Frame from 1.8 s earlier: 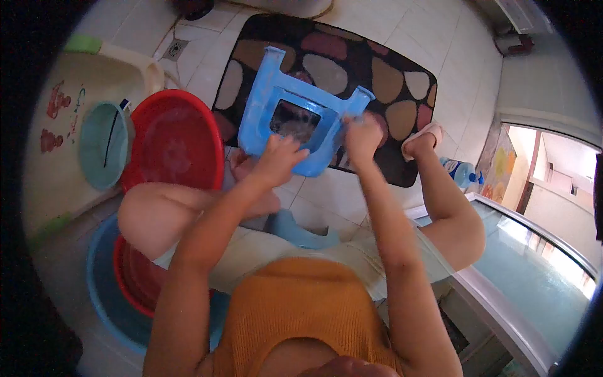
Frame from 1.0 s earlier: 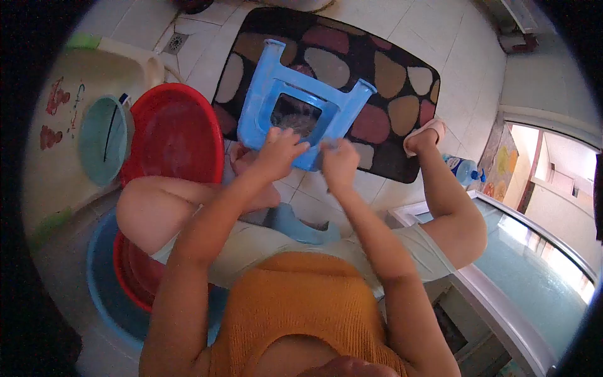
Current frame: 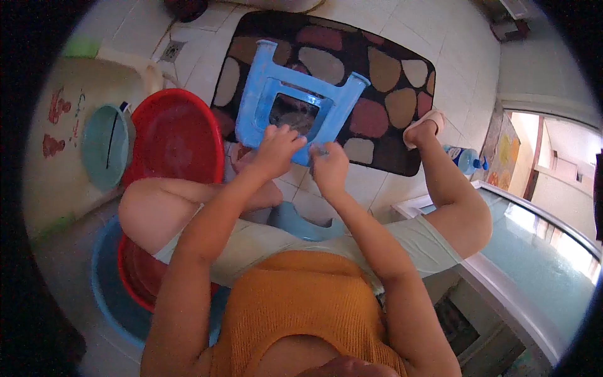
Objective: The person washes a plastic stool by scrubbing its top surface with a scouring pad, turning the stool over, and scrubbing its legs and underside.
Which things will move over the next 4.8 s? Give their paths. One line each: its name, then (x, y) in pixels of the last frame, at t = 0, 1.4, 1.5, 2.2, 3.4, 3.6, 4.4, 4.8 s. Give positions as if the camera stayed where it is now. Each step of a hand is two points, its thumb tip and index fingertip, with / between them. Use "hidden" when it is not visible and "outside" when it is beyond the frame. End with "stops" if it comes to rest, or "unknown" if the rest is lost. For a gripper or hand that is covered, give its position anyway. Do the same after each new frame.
blue plastic stool: (296, 105) (291, 101) (295, 106) (327, 133) (306, 112) (309, 110) (312, 128) (298, 108)
gray scouring pad: (318, 152) (282, 146) (324, 145) (347, 115) (312, 144) (321, 142) (335, 69) (332, 67)
left hand: (288, 155)/(303, 142) (254, 136)/(261, 111) (254, 139)/(261, 115) (304, 152)/(299, 148) (257, 115)/(267, 122) (264, 114)/(270, 122) (293, 136)/(291, 140) (299, 135)/(295, 136)
right hand: (316, 146)/(324, 148) (292, 160)/(284, 148) (329, 157)/(323, 145) (343, 128)/(345, 103) (311, 152)/(308, 136) (323, 146)/(323, 132) (336, 79)/(332, 68) (338, 87)/(333, 71)

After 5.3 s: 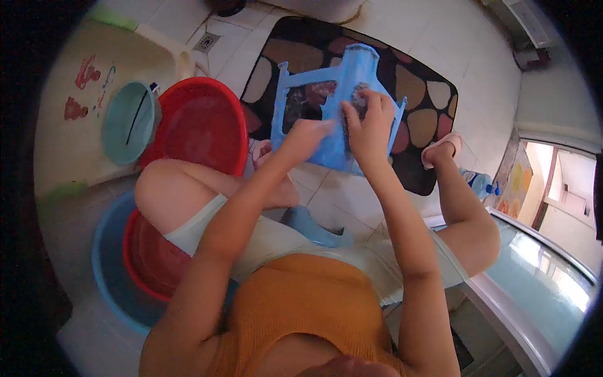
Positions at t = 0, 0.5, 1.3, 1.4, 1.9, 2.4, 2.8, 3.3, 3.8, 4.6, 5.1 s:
blue plastic stool: (336, 111) (331, 130) (335, 126) (332, 123) (327, 133) (328, 133) (329, 133) (330, 132) stops
gray scouring pad: (359, 99) (378, 116) (385, 104) (368, 105) (337, 116) (327, 100) (322, 97) (349, 101) (384, 115) (305, 104) (323, 176)
left hand: (331, 126)/(325, 134) (329, 156)/(320, 158) (328, 161)/(330, 150) (340, 145)/(332, 136) (300, 102)/(308, 116) (291, 100)/(299, 117) (290, 101)/(299, 115) (288, 100)/(300, 113) (289, 99)/(300, 114) (289, 107)/(306, 117) (285, 106)/(298, 116)
right hand: (346, 111)/(360, 95) (355, 114)/(385, 107) (362, 100)/(388, 98) (354, 99)/(372, 98) (336, 113)/(342, 105) (330, 105)/(328, 99) (322, 102)/(321, 97) (348, 100)/(349, 97) (385, 109)/(384, 109) (308, 109)/(306, 100) (326, 185)/(319, 176)

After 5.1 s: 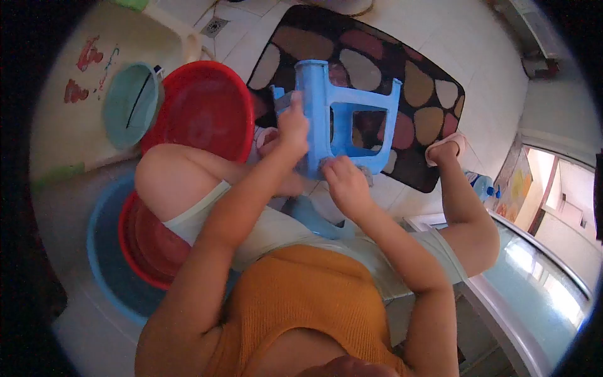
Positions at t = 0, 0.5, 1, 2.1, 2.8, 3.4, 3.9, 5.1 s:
blue plastic stool: (339, 120) (383, 94) (342, 99) (355, 107) (335, 91) (361, 94) (345, 90) (350, 92)
gray scouring pad: (330, 168) (364, 150) (418, 111) (374, 108) (376, 44) (374, 65) (367, 57) (393, 98)
left hand: (293, 94)/(304, 105) (327, 83)/(325, 69) (282, 72)/(295, 74) (351, 146)/(341, 106) (314, 117)/(308, 77) (333, 63)/(332, 67) (313, 66)/(302, 64) (315, 59)/(303, 66)
right hand: (332, 177)/(326, 168) (362, 150)/(363, 132) (423, 101)/(420, 98) (372, 114)/(373, 100) (380, 43)/(377, 41) (368, 64)/(378, 46) (363, 65)/(372, 48) (390, 96)/(403, 84)

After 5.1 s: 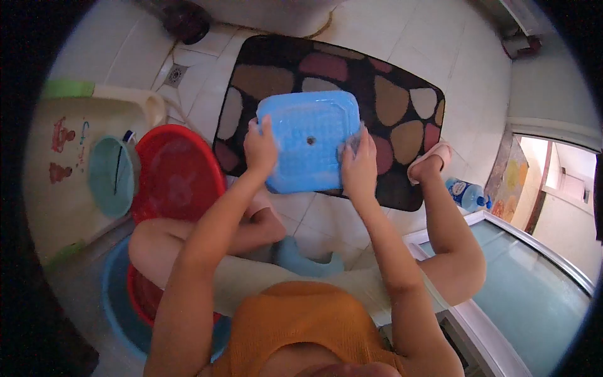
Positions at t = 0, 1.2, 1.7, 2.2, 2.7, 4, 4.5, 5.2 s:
blue plastic stool: (309, 141) (313, 141) (315, 142) (315, 179) (315, 216) (319, 200) (296, 215) (303, 198)
gray scouring pad: (352, 144) (345, 167) (349, 93) (356, 142) (329, 266) (354, 281) (377, 208) (381, 195)
left hand: (265, 117)/(259, 121) (291, 144)/(264, 128) (301, 100)/(285, 86) (333, 127)/(325, 127) (306, 247)/(292, 242) (276, 226)/(275, 220) (243, 256)/(250, 249) (189, 227)/(212, 176)
right hand: (348, 144)/(363, 125) (335, 180)/(353, 161) (346, 93)/(343, 93) (360, 139)/(356, 129) (337, 265)/(330, 260) (352, 275)/(376, 268) (388, 205)/(384, 189) (385, 184)/(387, 171)

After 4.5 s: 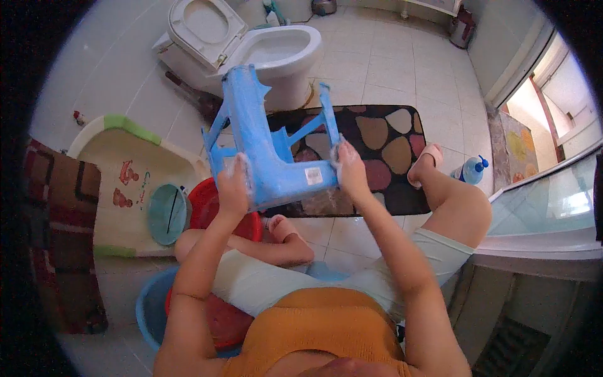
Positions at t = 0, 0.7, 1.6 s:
blue plastic stool: (270, 149) (279, 150) (299, 153)
gray scouring pad: (336, 158) (345, 158) (306, 166)
left hand: (238, 156)/(247, 173) (217, 141)/(232, 137) (264, 136)/(271, 145)
right hand: (339, 150)/(336, 145) (341, 147)/(341, 140) (305, 164)/(309, 155)

